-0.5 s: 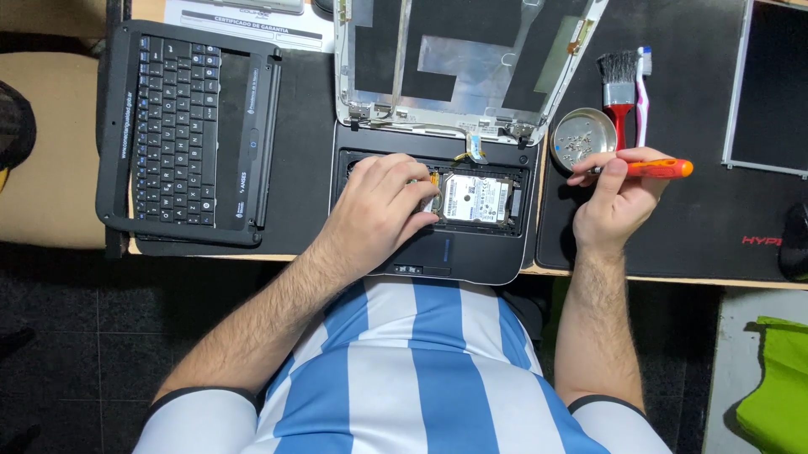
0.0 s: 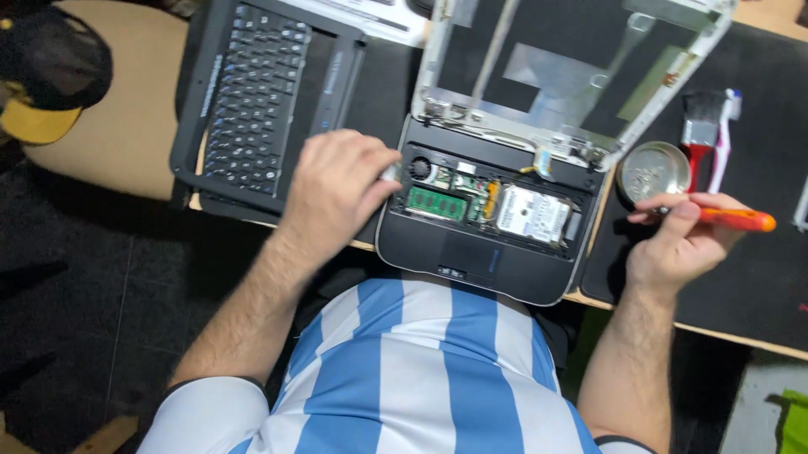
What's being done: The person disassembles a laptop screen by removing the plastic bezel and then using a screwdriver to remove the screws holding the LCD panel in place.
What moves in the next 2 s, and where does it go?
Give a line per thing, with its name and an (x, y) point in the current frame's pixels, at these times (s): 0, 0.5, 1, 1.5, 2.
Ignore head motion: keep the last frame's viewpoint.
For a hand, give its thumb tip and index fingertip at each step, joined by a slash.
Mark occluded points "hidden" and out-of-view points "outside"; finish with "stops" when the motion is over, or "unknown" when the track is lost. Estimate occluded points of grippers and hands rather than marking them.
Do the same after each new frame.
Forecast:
small silver wireless card: (391, 173) (322, 140) (326, 142) hidden hidden
left hand: (401, 186)/(395, 156) (331, 159)/(324, 128) (332, 158)/(329, 126) (356, 153)/(343, 106) (369, 161)/(357, 117)
right hand: (692, 201)/(700, 200) (689, 207)/(697, 204) (684, 207)/(693, 205) (684, 207)/(693, 204) (688, 216)/(721, 191)

